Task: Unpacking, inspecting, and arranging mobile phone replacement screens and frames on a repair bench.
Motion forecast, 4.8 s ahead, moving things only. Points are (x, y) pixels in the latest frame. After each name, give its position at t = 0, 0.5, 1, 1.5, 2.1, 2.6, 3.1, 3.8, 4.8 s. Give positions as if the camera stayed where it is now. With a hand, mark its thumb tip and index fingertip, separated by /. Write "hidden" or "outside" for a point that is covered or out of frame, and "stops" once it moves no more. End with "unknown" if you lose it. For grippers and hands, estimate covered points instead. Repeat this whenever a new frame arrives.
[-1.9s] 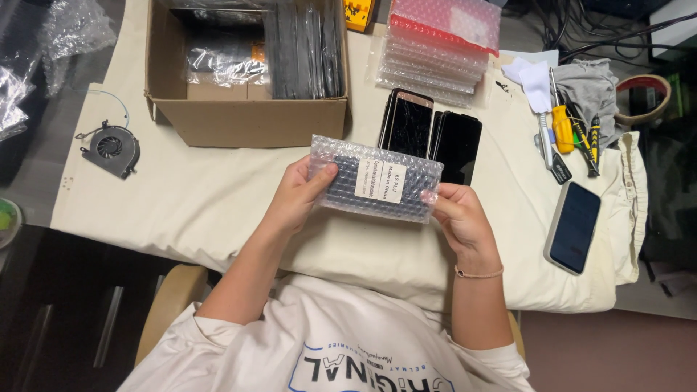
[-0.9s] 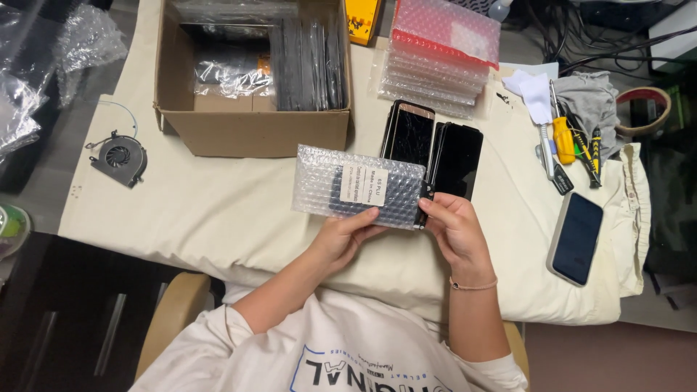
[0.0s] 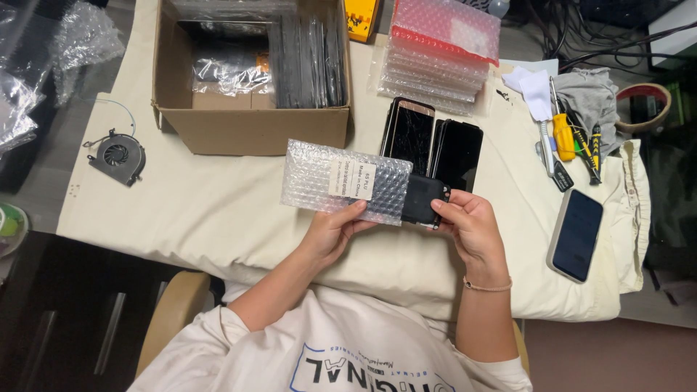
bubble wrap pouch with white label: (346, 182) (339, 183) (336, 184) (329, 183) (304, 180) (305, 186) (330, 196) (467, 61) (449, 30)
black phone back housing: (399, 196) (404, 196) (408, 200) (414, 204) (413, 232) (407, 229) stops
left hand: (363, 203)/(365, 191) (355, 202)/(358, 188) (352, 204)/(353, 191) (346, 205)/(344, 190) (326, 202)/(322, 185) (329, 205)/(325, 188) (354, 214)/(355, 194) (387, 38)/(393, 31) (392, 14)/(388, 6)
right hand: (433, 202)/(432, 200) (436, 203)/(436, 199) (441, 207)/(441, 204) (449, 210)/(448, 207) (441, 238)/(441, 233) (436, 239)/(450, 228) (405, 234)/(423, 209) (514, 74)/(527, 70) (533, 85)/(558, 63)

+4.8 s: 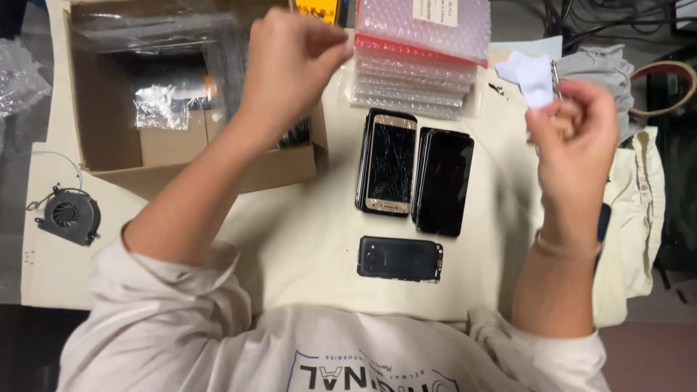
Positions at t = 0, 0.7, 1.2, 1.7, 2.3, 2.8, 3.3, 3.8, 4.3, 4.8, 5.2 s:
black phone back housing: (400, 259) (406, 256) (413, 274) (420, 214) (395, 167) (390, 168) (390, 166) (379, 187) stops
plain clear bubble wrap pouch: hidden hidden hidden hidden hidden hidden hidden hidden (142, 27) (157, 20) (114, 4)
phone screen with orange flex cable: hidden hidden hidden hidden hidden hidden hidden hidden (145, 30) (159, 23) (117, 7)
left hand: (353, 47)/(347, 37) (367, 268)/(367, 242) (369, 294)/(370, 273) (381, 265)/(380, 250) (374, 211)/(366, 201) (371, 211)/(364, 199) (359, 218)/(354, 203) (220, 217)/(223, 211) (90, 64)/(93, 29) (111, 17)/(108, 16) outside
right hand: (533, 114)/(564, 87) (430, 272)/(450, 256) (439, 286)/(464, 276) (437, 194)/(434, 158) (407, 144)/(400, 117) (402, 141)/(401, 115) (404, 139)/(402, 112) (286, 154)/(274, 137) (204, 27)/(194, 21) (198, 8)/(195, 5) outside

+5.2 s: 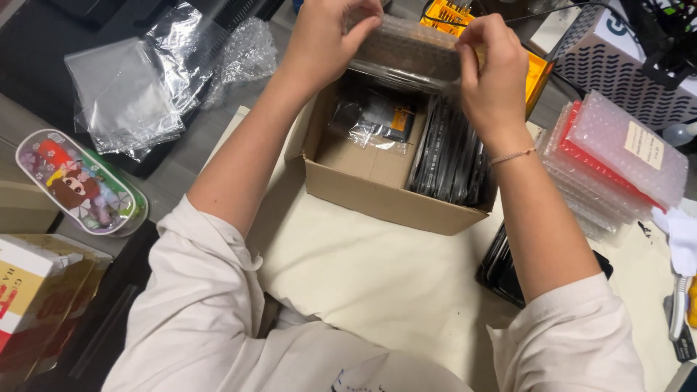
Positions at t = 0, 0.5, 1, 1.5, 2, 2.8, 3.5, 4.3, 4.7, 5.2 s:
plain clear bubble wrap pouch: (408, 49) (469, 98) (516, 279) (497, 321) (487, 335) (487, 334) (481, 328) (482, 334) (477, 334) (464, 318)
phone screen with orange flex cable: (408, 52) (457, 91) (488, 249) (473, 291) (464, 304) (473, 301) (477, 296) (492, 302) (495, 305) (505, 311)
left hand: (378, 20)/(380, 17) (411, 130)/(418, 118) (477, 291)/(484, 261) (469, 332)/(482, 314) (471, 325)/(483, 318) (481, 339)/(483, 311) (474, 332)/(477, 303) (477, 341)/(481, 309) (474, 342)/(476, 307) (457, 327)/(458, 294)
right hand: (468, 45)/(466, 43) (551, 126)/(563, 127) (532, 344)/(539, 350) (504, 348)/(512, 332) (492, 346)/(493, 327) (506, 340)/(504, 327) (512, 337)/(518, 326) (525, 343)/(531, 333) (529, 346)/(534, 336) (545, 357)/(544, 344)

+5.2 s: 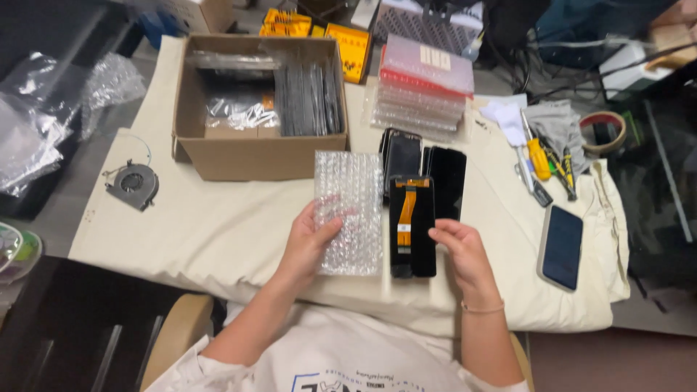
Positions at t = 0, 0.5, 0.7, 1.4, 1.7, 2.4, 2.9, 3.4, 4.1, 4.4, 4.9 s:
plain clear bubble wrap pouch: (348, 213) (308, 204) (311, 206) (343, 179) (384, 108) (441, 38) (434, 44) (437, 46) (439, 64) stops
phone screen with orange flex cable: (413, 226) (397, 252) (397, 250) (391, 256) (398, 254) (398, 254) (398, 254) (398, 254) (398, 254) (394, 250) (404, 232)
left hand: (343, 220)/(339, 199) (306, 215)/(297, 194) (312, 216)/(303, 195) (337, 194)/(321, 166) (363, 141)/(338, 112) (389, 37)/(381, 50) (382, 56)/(373, 71) (389, 56)/(372, 73) (353, 215)/(355, 218) (356, 234)/(356, 234) (362, 218)/(363, 213)
right hand: (432, 230)/(429, 222) (419, 250)/(414, 246) (416, 243)/(413, 238) (380, 251)/(381, 225) (406, 182)/(414, 176) (479, 55)/(481, 54) (469, 71)/(473, 70) (474, 72)/(473, 75) (453, 237)/(452, 237) (436, 250)/(437, 248) (447, 238)/(449, 234)

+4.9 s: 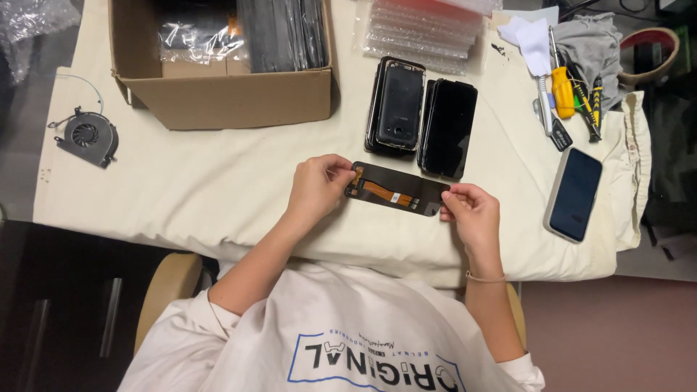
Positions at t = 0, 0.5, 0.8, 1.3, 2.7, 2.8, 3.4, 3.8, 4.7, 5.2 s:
phone screen with orange flex cable: (397, 189) (398, 209) (400, 214) (467, 169) (483, 140) (482, 136) (451, 130) (442, 133) (441, 132) (442, 120)
left hand: (350, 177)/(351, 170) (350, 201)/(350, 200) (347, 222)/(349, 189) (405, 204)/(408, 198) (427, 177)/(446, 174) (428, 176)/(444, 172) (435, 170)/(435, 159) (432, 170)/(431, 157) (425, 171)/(426, 158) (368, 100)/(370, 83)
right hand: (446, 194)/(448, 190) (455, 219)/(452, 220) (447, 235)/(455, 223) (526, 143)/(532, 138) (529, 106)/(535, 99) (525, 100)/(531, 93) (469, 92)/(467, 83) (455, 94)/(453, 87) (462, 95)/(459, 82) (472, 111)/(472, 93)

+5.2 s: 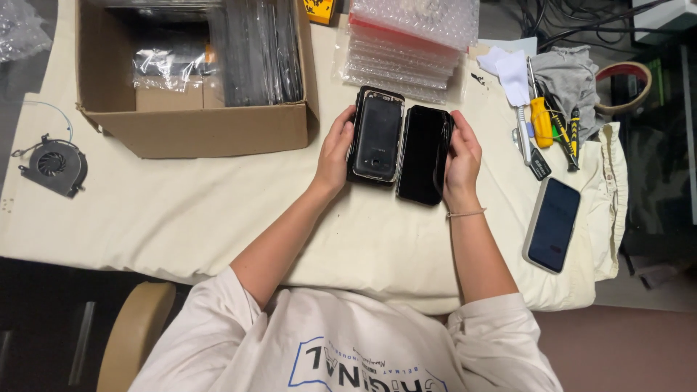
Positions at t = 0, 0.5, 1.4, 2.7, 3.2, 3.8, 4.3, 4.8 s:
phone frame in clear plastic bag: (174, 61) (174, 61) (174, 61) (164, 42) (187, 41) (132, 6) (242, 52) (322, 138)
left hand: (350, 125)/(353, 106) (344, 126)/(354, 109) (344, 122)/(360, 107) (157, 70)/(160, 70) (162, 67)/(166, 71) (101, 1)/outside (193, 84)/(149, 53) (280, 140)/(295, 146)
right hand: (457, 134)/(457, 115) (456, 134)/(457, 115) (457, 142)/(456, 123) (192, 68)/(176, 56) (206, 87)/(211, 70) (177, 31)/(174, 39) (281, 47)/(289, 40) (444, 108)/(376, 99)

